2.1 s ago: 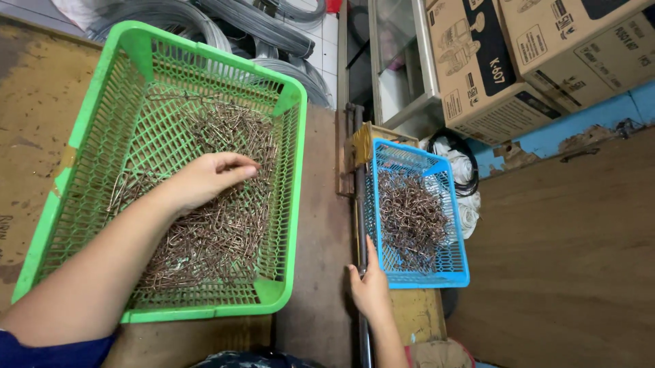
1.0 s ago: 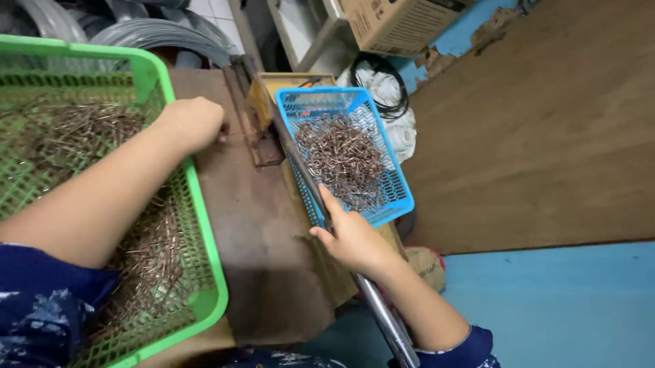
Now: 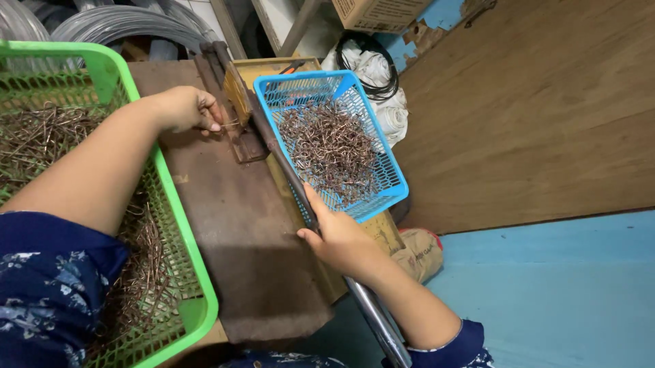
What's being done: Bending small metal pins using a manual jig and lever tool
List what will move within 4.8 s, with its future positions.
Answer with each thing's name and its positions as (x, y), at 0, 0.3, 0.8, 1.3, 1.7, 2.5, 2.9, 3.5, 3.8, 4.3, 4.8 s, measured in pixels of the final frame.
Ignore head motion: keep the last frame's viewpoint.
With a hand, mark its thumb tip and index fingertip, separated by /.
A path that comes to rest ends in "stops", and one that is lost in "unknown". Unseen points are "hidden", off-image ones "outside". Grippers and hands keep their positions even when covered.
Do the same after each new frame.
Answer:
long metal lever handle: (303, 197) (300, 200) (293, 208) (293, 208) (293, 207) (291, 203) (291, 204) (290, 205) (288, 206) (287, 209) (294, 218)
left hand: (220, 135)/(224, 127) (233, 131)/(235, 123) (235, 132)/(234, 124) (331, 174)/(325, 145) (332, 171)/(324, 143) (212, 124)/(214, 128) (217, 119)/(216, 126) (218, 119)/(214, 123) (219, 120)/(217, 121) (224, 127)/(225, 109) (338, 196)/(331, 163)
right hand: (302, 233)/(305, 184) (300, 238)/(302, 193) (293, 239)/(297, 194) (290, 234)/(297, 197) (294, 235)/(299, 199) (291, 233)/(294, 194) (292, 233)/(295, 193) (291, 235)/(295, 195) (289, 237)/(293, 196) (288, 237)/(292, 198) (285, 239)/(298, 218)

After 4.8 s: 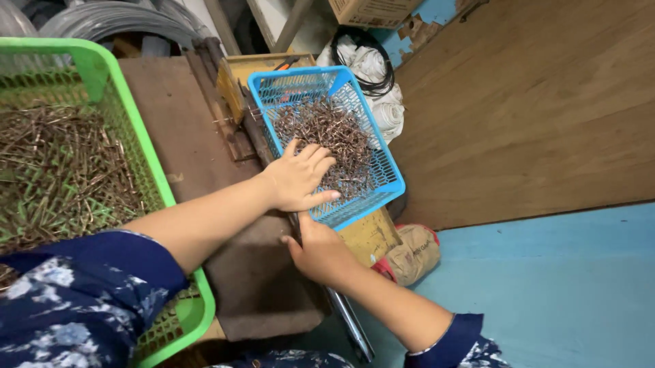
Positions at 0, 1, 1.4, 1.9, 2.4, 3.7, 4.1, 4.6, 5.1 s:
long metal lever handle: (293, 219) (289, 226) (289, 227) (289, 223) (286, 208) (304, 192) (306, 183) (287, 205) (283, 207)
small bunch of copper pins: (224, 121) (224, 121) (224, 121) (224, 121) hidden (251, 173) (250, 189) (185, 180) hidden
left hand: (338, 196)/(330, 162) (329, 199)/(327, 172) (327, 198)/(326, 170) (330, 198)/(327, 168) (219, 132)/(213, 117) (248, 171)/(229, 162) (230, 169)/(225, 171) (182, 172)/(162, 156) (226, 148)/(214, 102)
right hand: (284, 240)/(297, 218) (284, 234)/(295, 230) (289, 236)/(296, 232) (283, 231)/(294, 228) (280, 236)/(286, 192) (298, 227)/(307, 170) (306, 224)/(307, 161) (283, 235)/(292, 190) (278, 237)/(290, 194)

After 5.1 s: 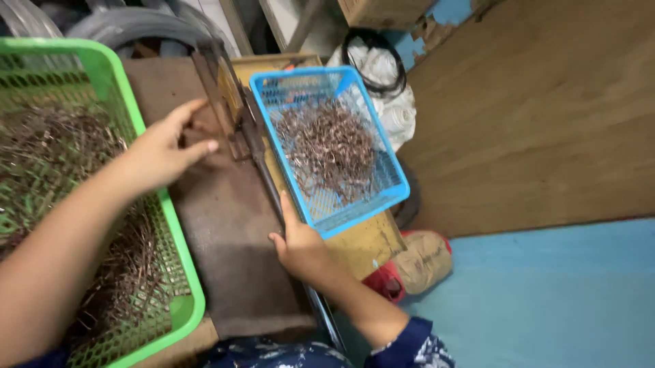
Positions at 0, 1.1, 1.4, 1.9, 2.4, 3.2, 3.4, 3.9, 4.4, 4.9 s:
long metal lever handle: (278, 206) (285, 194) (285, 197) (286, 197) (285, 198) (285, 199) (285, 198) (284, 198) (285, 199) (284, 208)
small bunch of copper pins: hidden hidden hidden hidden hidden hidden hidden hidden outside (154, 182)
left hand: (215, 146)/(206, 99) (118, 214)/(97, 175) (111, 200)/(105, 199) (126, 191)/(118, 190) (64, 170)/(71, 145) (86, 160)/(89, 152) (49, 154)/(76, 144) (56, 163)/(66, 133) (113, 174)/(110, 164) (168, 158)/(166, 156)
right hand: (272, 237)/(286, 194) (282, 221)/(291, 182) (280, 223)/(290, 183) (281, 222)/(289, 183) (279, 223)/(288, 184) (279, 225)/(287, 186) (279, 224)/(288, 185) (278, 223)/(287, 183) (279, 225)/(290, 184) (285, 241)/(288, 192)

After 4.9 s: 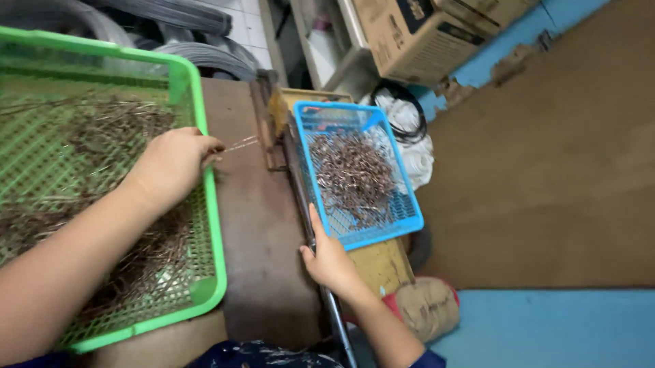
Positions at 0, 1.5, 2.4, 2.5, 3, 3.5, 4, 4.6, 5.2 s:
long metal lever handle: (306, 220) (325, 208) (317, 211) (313, 214) (308, 216) (311, 221) (306, 222) (307, 228) (307, 219)
small bunch of copper pins: (238, 145) (279, 135) (292, 131) (292, 131) (305, 120) (305, 120) (305, 120) (305, 120) (291, 129)
left hand: (214, 159)/(212, 157) (253, 144)/(253, 140) (266, 141)/(268, 135) (265, 141)/(266, 135) (265, 128)/(260, 103) (349, 203)/(344, 175) (345, 204)/(344, 178) (342, 206)/(345, 182) (274, 157)/(268, 132)
right hand: (303, 251)/(311, 206) (324, 246)/(325, 197) (316, 247)/(321, 202) (312, 250)/(317, 205) (308, 250)/(315, 207) (294, 247)/(314, 213) (302, 248)/(311, 221) (304, 252)/(314, 224) (302, 247)/(311, 210)

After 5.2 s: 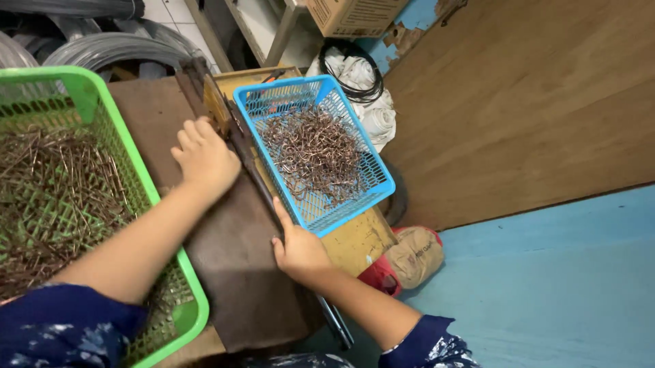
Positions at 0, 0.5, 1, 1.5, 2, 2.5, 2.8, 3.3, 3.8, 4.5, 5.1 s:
long metal lever handle: (273, 211) (271, 206) (297, 154) (270, 206) (268, 210) (277, 210) stops
small bunch of copper pins: (219, 130) (214, 135) (234, 176) (207, 188) hidden hidden hidden hidden hidden hidden hidden
small bunch of copper pins: hidden hidden hidden hidden hidden hidden hidden hidden (5, 232) outside (69, 229)
left hand: (222, 153)/(208, 126) (202, 133)/(201, 132) (220, 174)/(215, 174) (183, 183)/(167, 186) (224, 163)/(214, 127) (165, 232)/(162, 209) (101, 206)/(74, 179) (118, 239)/(82, 217) (65, 231)/(41, 197) outside (101, 203)/(102, 191)
right hand: (275, 240)/(275, 200) (276, 241)/(275, 196) (292, 179)/(292, 126) (271, 237)/(275, 193) (271, 240)/(275, 198) (276, 233)/(280, 192) (279, 228)/(282, 185) (276, 229)/(280, 187) (277, 228)/(280, 188) (276, 230)/(278, 189) (278, 240)/(281, 190)

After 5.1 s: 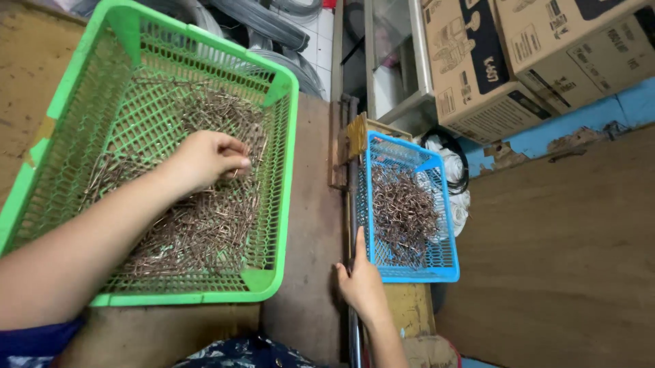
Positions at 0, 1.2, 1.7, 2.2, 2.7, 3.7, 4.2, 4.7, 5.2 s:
long metal lever handle: (354, 240) (389, 230) (370, 235) (363, 238) (358, 250) (347, 257) (353, 251) (353, 241) (422, 206)
small bunch of copper pins: (242, 170) (342, 156) (347, 154) (348, 155) (361, 161) (361, 161) (361, 161) (345, 158) (346, 195)
left hand: (248, 164)/(249, 156) (333, 160)/(333, 155) (337, 163)/(335, 138) (337, 163)/(335, 136) (403, 236)/(401, 209) (382, 243)/(389, 222) (377, 221)/(380, 205) (325, 154)/(323, 154) (324, 183)/(319, 176)
right hand: (339, 266)/(363, 227) (382, 262)/(391, 217) (363, 268)/(375, 228) (357, 266)/(369, 228) (350, 265)/(361, 243) (343, 271)/(353, 257) (342, 270)/(360, 243) (343, 266)/(360, 233) (414, 224)/(419, 188)

